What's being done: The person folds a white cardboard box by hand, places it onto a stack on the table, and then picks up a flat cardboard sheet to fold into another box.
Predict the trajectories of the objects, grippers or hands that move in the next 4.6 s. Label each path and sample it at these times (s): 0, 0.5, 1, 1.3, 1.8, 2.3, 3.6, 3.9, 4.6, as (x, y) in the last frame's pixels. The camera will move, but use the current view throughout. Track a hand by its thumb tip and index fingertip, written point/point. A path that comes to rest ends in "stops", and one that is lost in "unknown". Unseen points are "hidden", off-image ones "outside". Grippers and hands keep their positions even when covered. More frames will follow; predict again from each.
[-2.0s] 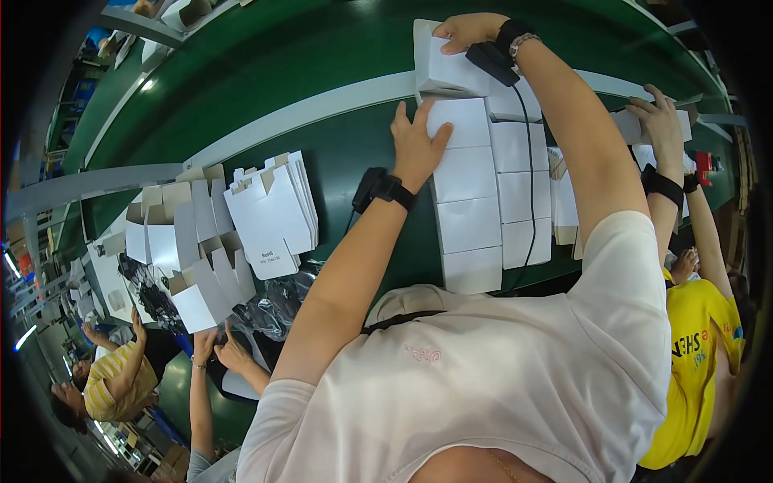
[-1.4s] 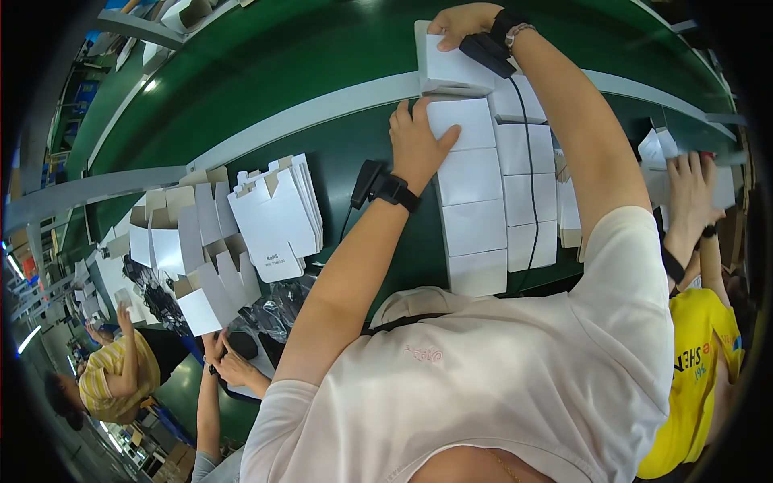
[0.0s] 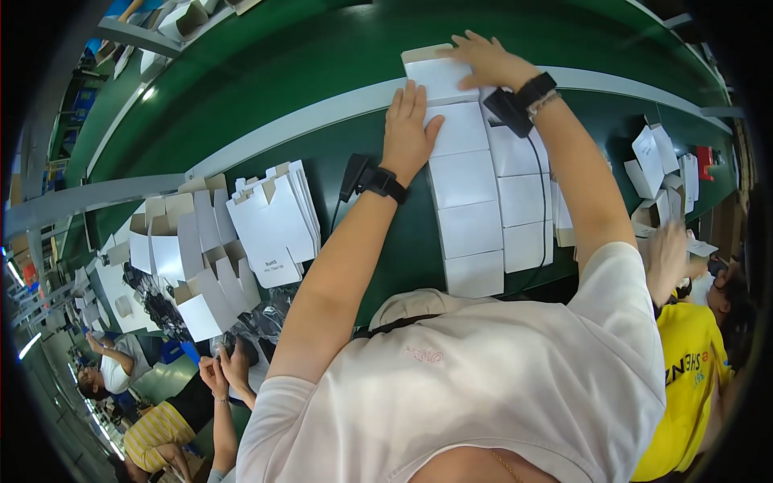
left hand: (442, 119)/(429, 92) (424, 94)/(394, 76) (432, 95)/(403, 82) (431, 130)/(411, 112) (493, 105)/(476, 67) (510, 106)/(493, 92) unknown
right hand: (465, 84)/(439, 53) (473, 80)/(467, 47) (516, 94)/(520, 66) (555, 225)/(565, 202) (529, 280)/(536, 266) (526, 275)/(517, 275) (468, 351)/(471, 340) (468, 364)/(471, 354) (477, 351)/(478, 342)

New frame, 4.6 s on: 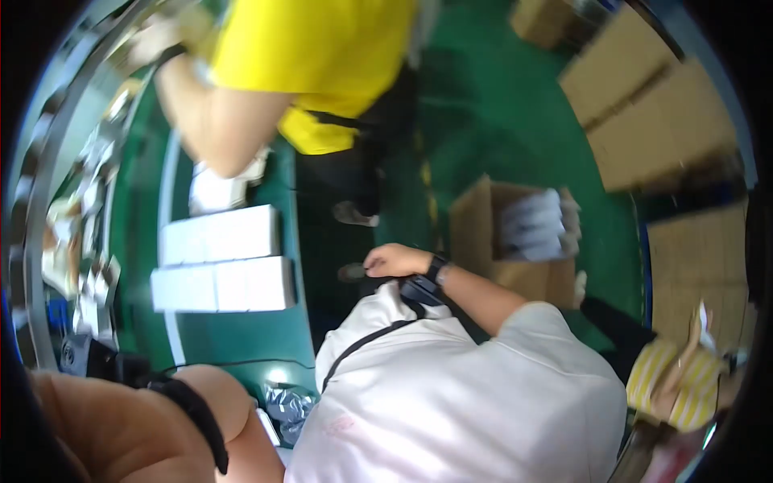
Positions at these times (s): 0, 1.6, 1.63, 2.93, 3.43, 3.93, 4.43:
white folding cardboard box: (232, 416) (232, 416) (232, 416) (234, 411) (227, 414) (195, 423) (217, 429)
right hand: (369, 273)/(369, 268) (234, 264)/(213, 262) (232, 277)/(211, 275) (224, 387)/(217, 382) (208, 385)/(197, 381) (201, 388)/(169, 384) (205, 403)/(213, 392)

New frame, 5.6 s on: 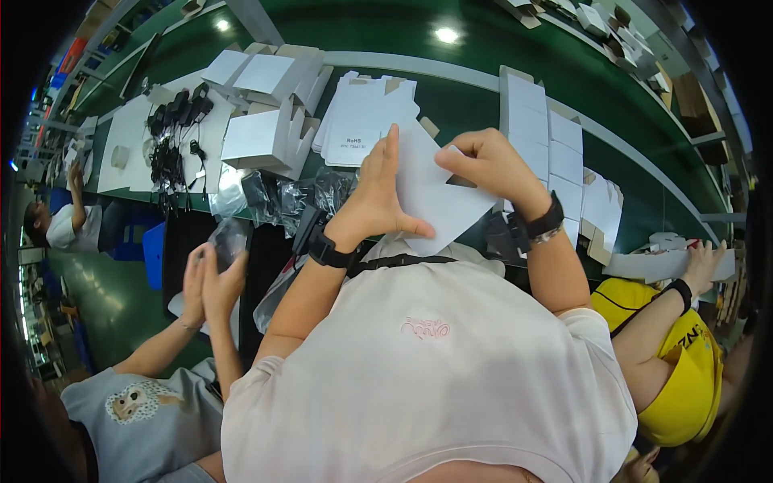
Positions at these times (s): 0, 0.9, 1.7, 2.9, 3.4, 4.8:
white folding cardboard box: (432, 187) (447, 162) (452, 183) (440, 173) (439, 166) (448, 147)
left hand: (430, 233)/(386, 122) (463, 205)/(407, 101) (465, 193)/(421, 110) (452, 133)/(420, 90) (447, 114)/(415, 84) (405, 125)/(403, 134)
right hand: (442, 161)/(454, 167) (456, 102)/(452, 138) (467, 162)/(456, 160) (491, 159)/(467, 130) (468, 158)/(483, 112) (498, 136)/(478, 134)

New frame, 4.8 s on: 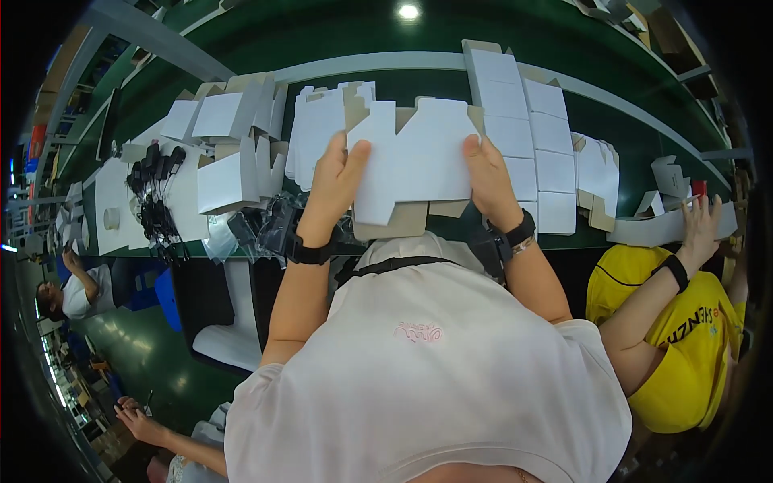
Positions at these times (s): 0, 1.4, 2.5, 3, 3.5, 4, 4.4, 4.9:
white folding cardboard box: (414, 159) (415, 184) (423, 191) (419, 196) (421, 196) (411, 182) (409, 191) (411, 180)
left hand: (365, 145)/(366, 152) (402, 198)/(363, 151) (389, 155)/(403, 163) (396, 160)/(401, 162) (403, 172)/(407, 179) (396, 201)/(401, 180) (410, 218)/(403, 194) (421, 201)/(408, 186)
right hand: (468, 134)/(447, 132) (452, 180)/(453, 122) (445, 150)/(426, 152) (438, 170)/(427, 172) (442, 168)/(434, 153) (438, 213)/(442, 169) (441, 229)/(437, 191) (443, 181)/(443, 121)

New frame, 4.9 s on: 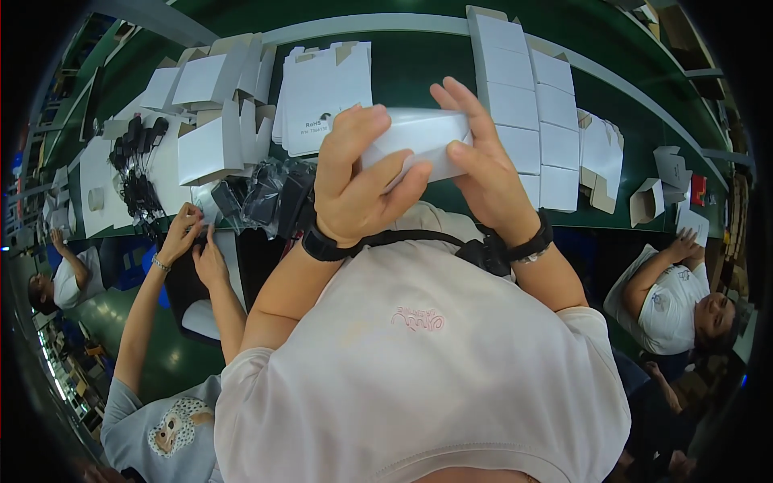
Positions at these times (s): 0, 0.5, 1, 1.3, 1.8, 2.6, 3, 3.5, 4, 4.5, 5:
white folding cardboard box: (414, 145) (430, 123) (413, 100) (412, 100) (415, 99) (416, 99) (415, 101) (417, 114) (417, 131) (459, 140) (456, 122)
left hand: (426, 169)/(413, 152) (427, 166)/(396, 84) (418, 152)/(407, 118) (419, 153)/(410, 122) (420, 154)/(405, 127) (433, 160)/(392, 110) (435, 173)/(402, 122) (432, 187)/(353, 101) (423, 184)/(353, 93) (454, 188)/(400, 105) (452, 177)/(409, 101)
right hand: (451, 147)/(452, 82) (465, 129)/(487, 54) (454, 137)/(466, 65) (447, 131)/(462, 73) (440, 123)/(459, 74) (416, 146)/(464, 60) (419, 140)/(462, 62) (435, 148)/(465, 75) (455, 189)/(458, 79) (486, 128)/(448, 103) (505, 118)/(457, 93)

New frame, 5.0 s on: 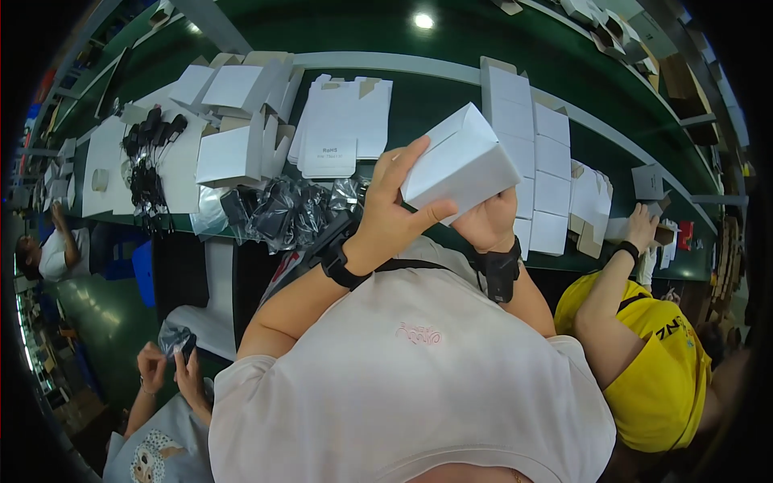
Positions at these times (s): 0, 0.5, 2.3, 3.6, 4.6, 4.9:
white folding cardboard box: (460, 163) (520, 153) (517, 129) stops
flat white cardboard sheet: (343, 123) (343, 123) (337, 113) (369, 122) (410, 131) (407, 135)
left hand: (453, 209)/(423, 140) (422, 178)/(398, 137) (357, 157)/(337, 138) (339, 125)/(330, 111) (385, 176)/(382, 155) (378, 181)/(377, 160)
right hand: (503, 162)/(464, 137) (537, 159)/(537, 139) (378, 131)/(383, 120) (443, 125)/(458, 80) (428, 149)/(436, 103) (414, 159)/(419, 114)

